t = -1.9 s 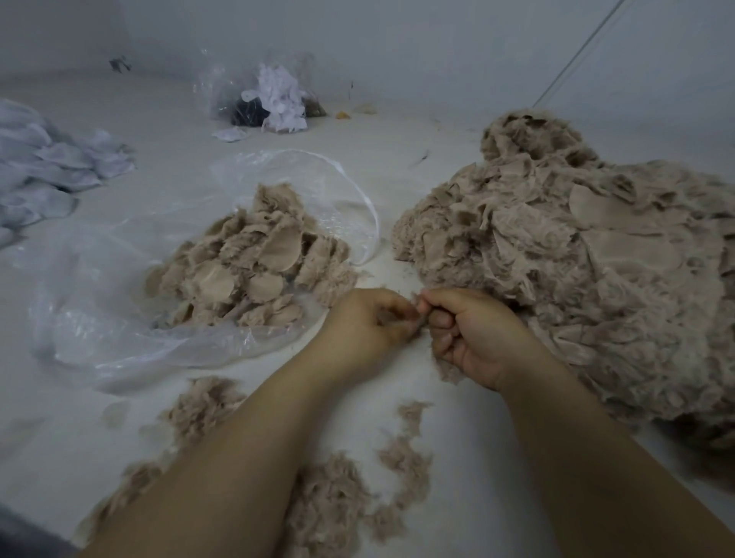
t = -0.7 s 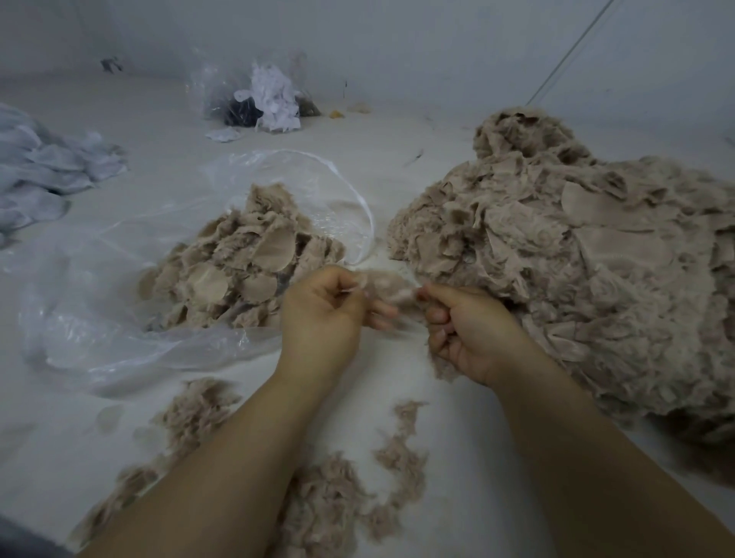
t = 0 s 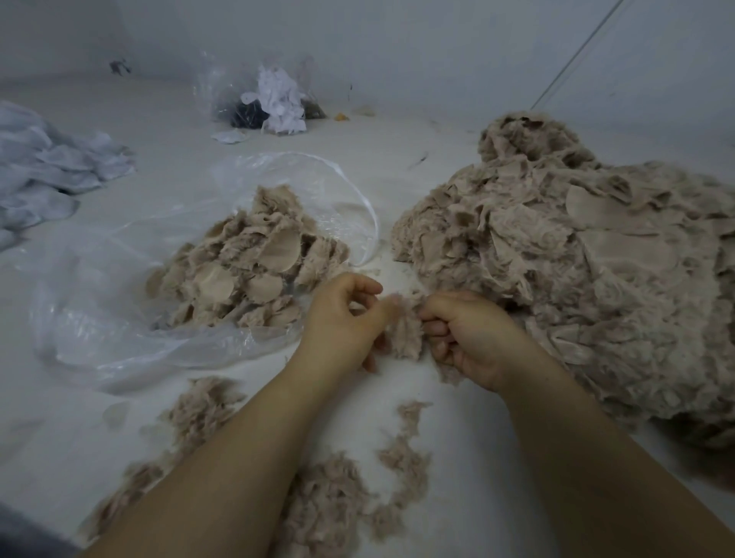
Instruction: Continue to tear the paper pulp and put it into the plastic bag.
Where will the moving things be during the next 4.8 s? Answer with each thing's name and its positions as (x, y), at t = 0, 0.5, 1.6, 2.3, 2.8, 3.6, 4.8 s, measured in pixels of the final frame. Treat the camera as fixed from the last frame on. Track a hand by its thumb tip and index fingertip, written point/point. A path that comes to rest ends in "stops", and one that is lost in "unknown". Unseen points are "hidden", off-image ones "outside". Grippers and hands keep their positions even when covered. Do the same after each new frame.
beige pulp piece: (405, 327) (401, 321) (404, 324) (419, 318) (415, 330) (279, 200) hidden
beige pulp piece: hidden hidden hidden hidden hidden (412, 307) (397, 308)
left hand: (393, 299)/(386, 299) (393, 293)/(386, 329) (391, 293)/(379, 335) (407, 369)/(392, 387) (363, 282)/(363, 322) (351, 255)/(340, 230) (376, 306)/(374, 311)
right hand: (416, 316)/(427, 320) (398, 313)/(402, 326) (404, 299)/(424, 319) (412, 298)/(407, 320) (402, 303)/(397, 317) (433, 265)/(423, 305) (417, 278)/(407, 301)

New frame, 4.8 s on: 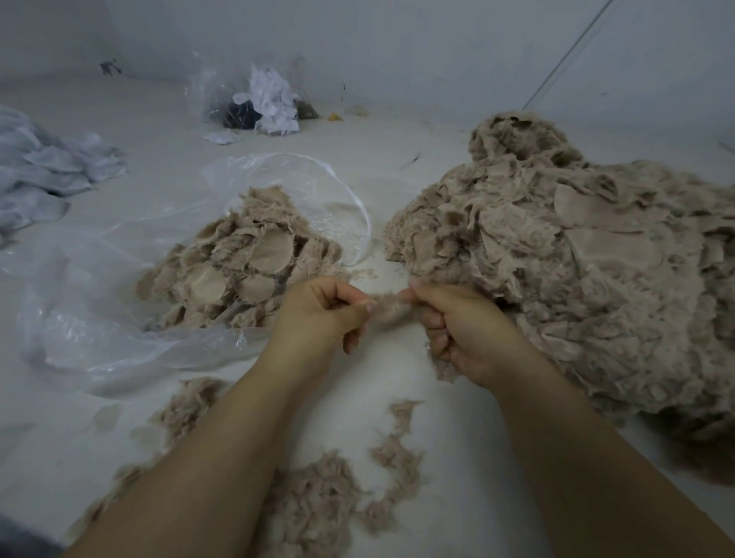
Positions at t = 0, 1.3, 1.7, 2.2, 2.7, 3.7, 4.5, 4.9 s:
beige pulp piece: (389, 307) (398, 312) (389, 310) (393, 319) (382, 330) (396, 330) (389, 325) hidden
left hand: (368, 305)/(366, 310) (402, 308)/(388, 290) (396, 318)/(383, 309) (362, 313)/(385, 308) (364, 283)/(374, 309) (401, 322)/(378, 326) (394, 326)/(369, 358) (393, 319)/(409, 305)
right hand: (409, 277)/(399, 300) (390, 322)/(397, 326) (399, 325)/(396, 316) (395, 307)/(418, 324) (391, 323)/(394, 329) (393, 320)/(401, 330) (392, 312)/(404, 323) (434, 269)/(431, 314)

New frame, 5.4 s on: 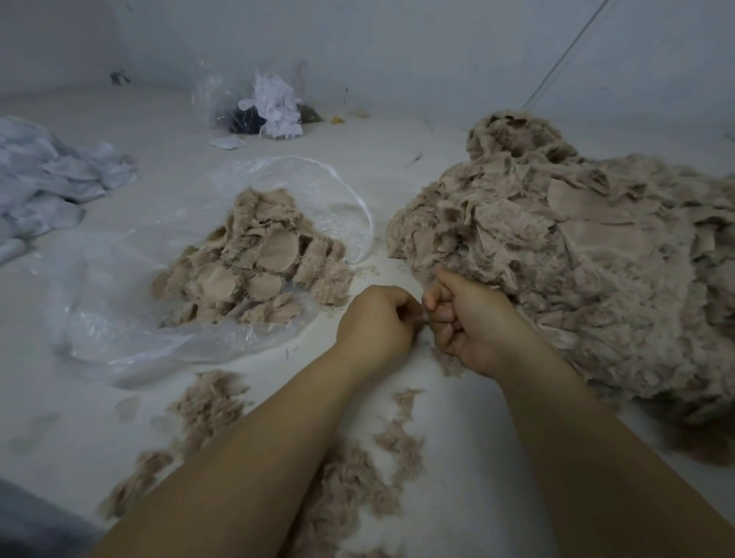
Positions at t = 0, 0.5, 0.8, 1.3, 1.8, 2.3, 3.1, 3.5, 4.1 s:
rounded beige pulp piece: hidden (417, 311) (423, 306) (411, 340) (422, 323) (416, 332) (422, 325) (427, 334) (328, 246)
left hand: (412, 320)/(422, 320) (433, 413)/(429, 425) (439, 325)/(427, 300) (400, 315)/(388, 324) (416, 300)/(411, 300) (407, 287)/(396, 303) (405, 401)/(405, 402) (427, 346)/(405, 365) (351, 257)/(332, 236)
right hand: (434, 264)/(429, 303) (442, 262)/(437, 299) (443, 252)/(438, 285) (444, 269)/(423, 291) (413, 301)/(414, 322) (411, 302)/(412, 329) (420, 295)/(431, 318) (423, 299)/(428, 315) (430, 293)/(431, 315)

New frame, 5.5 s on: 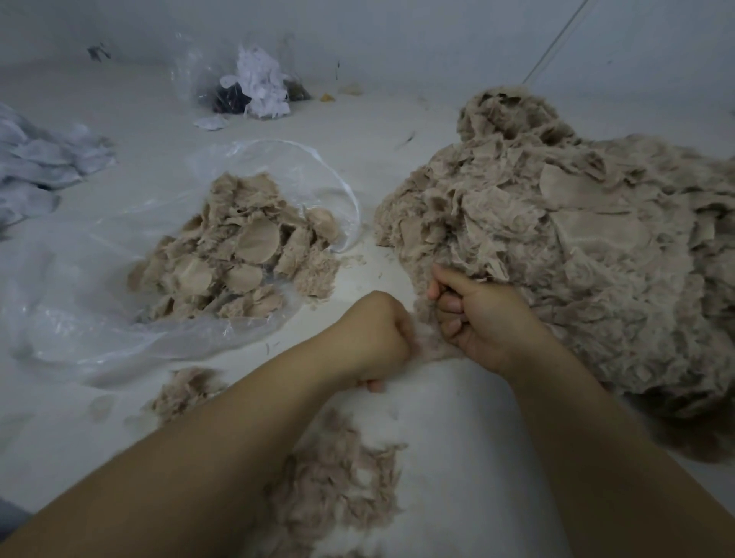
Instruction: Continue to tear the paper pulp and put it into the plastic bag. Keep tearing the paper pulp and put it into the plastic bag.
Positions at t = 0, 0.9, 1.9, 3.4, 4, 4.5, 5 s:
clear plastic bag: (181, 263) (181, 263) (181, 263) (181, 263) (181, 263) (186, 255) (227, 266)
small heap of torn beige pulp: (233, 252) (233, 252) (233, 252) (233, 252) (233, 252) (229, 243) (274, 259)
beige pulp piece: (428, 339) (409, 308) (406, 323) (409, 310) hidden hidden hidden
left hand: (390, 345)/(404, 357) (377, 292)/(377, 284) (394, 318)/(401, 304) (421, 324)/(414, 342) (316, 237)/(326, 238) (317, 261)/(322, 267) (399, 303)/(400, 297)
right hand: (431, 263)/(434, 293) (418, 297)/(439, 294) (400, 300)/(421, 318) (411, 284)/(418, 307) (406, 289)/(393, 312) (408, 288)/(395, 310) (407, 278)/(414, 300)

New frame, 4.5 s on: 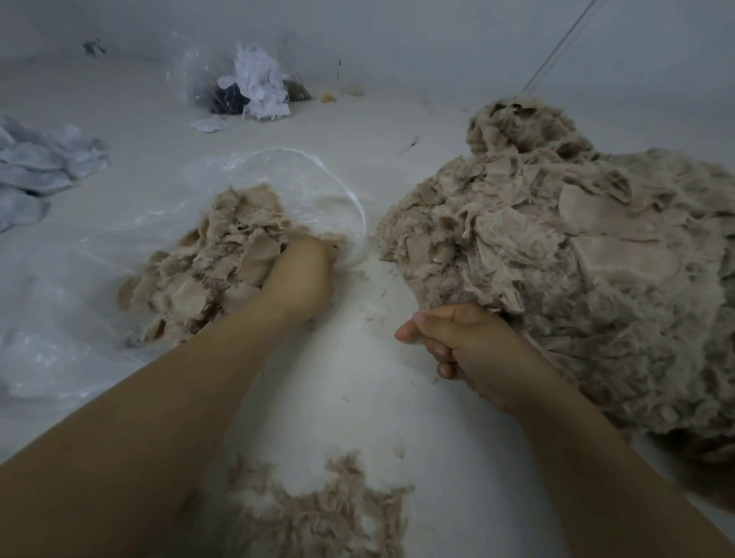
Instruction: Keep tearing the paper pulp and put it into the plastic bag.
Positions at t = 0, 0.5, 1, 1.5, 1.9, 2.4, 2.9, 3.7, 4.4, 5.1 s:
clear plastic bag: (178, 276) (221, 296) (213, 290) (213, 292) (213, 293) (212, 294) (197, 285) (184, 292) stops
small heap of torn beige pulp: (224, 263) (272, 287) (254, 276) (251, 277) (253, 275) (257, 281) (234, 275) (226, 277) stops
flat beige pulp piece: hidden hidden hidden hidden hidden hidden hidden (431, 249) (426, 323) (435, 340)
left hand: (317, 277)/(323, 284) (405, 327)/(406, 321) (322, 286)/(335, 276) (326, 290)/(332, 281) (311, 301)/(322, 292) (394, 344)/(354, 341) (326, 328)/(336, 307) (440, 256)/(431, 252) (398, 331)/(413, 344) (417, 325)/(433, 318)
right hand: (414, 311)/(401, 336) (413, 298)/(421, 323) (417, 306)/(410, 324) (418, 308)/(412, 325) (418, 308)/(412, 323) (418, 304)/(410, 319) (428, 310)/(414, 321) (433, 312)/(432, 330) (447, 286)/(440, 324) (417, 305)/(415, 324)

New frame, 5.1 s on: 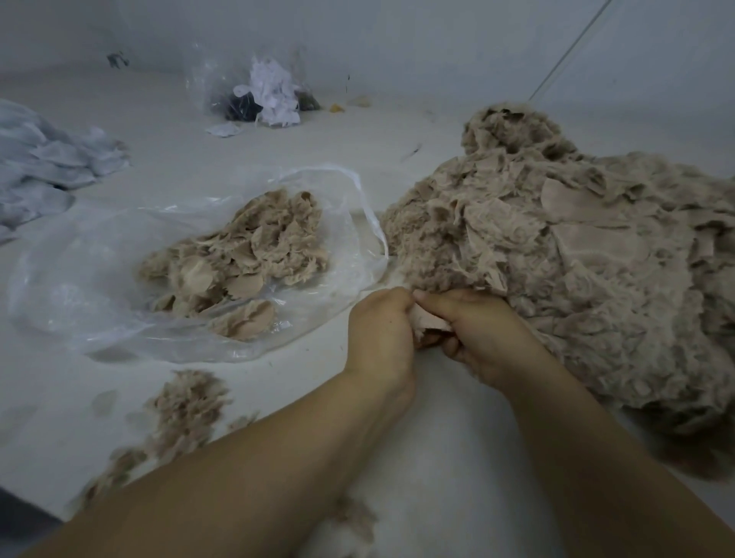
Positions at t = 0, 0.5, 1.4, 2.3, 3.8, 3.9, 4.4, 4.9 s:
flat beige pulp piece: (427, 321) (406, 346) (399, 337) (397, 317) (277, 222) (272, 226) stops
ragged beige pulp scrap: hidden hidden hidden hidden (388, 310) (391, 308) (413, 311) (415, 330)
left hand: (411, 306)/(426, 301) (396, 344)/(385, 356) (400, 318)/(387, 318) (406, 340)/(405, 351) (325, 229)/(333, 242) (374, 281)/(365, 278) (393, 318)/(402, 317) (390, 374)/(392, 382)
right hand: (412, 289)/(410, 309) (415, 308)/(426, 309) (402, 315)/(410, 324) (402, 305)/(411, 321) (404, 322)/(406, 323) (405, 322)/(407, 323) (404, 294)/(409, 326) (421, 311)/(434, 316)

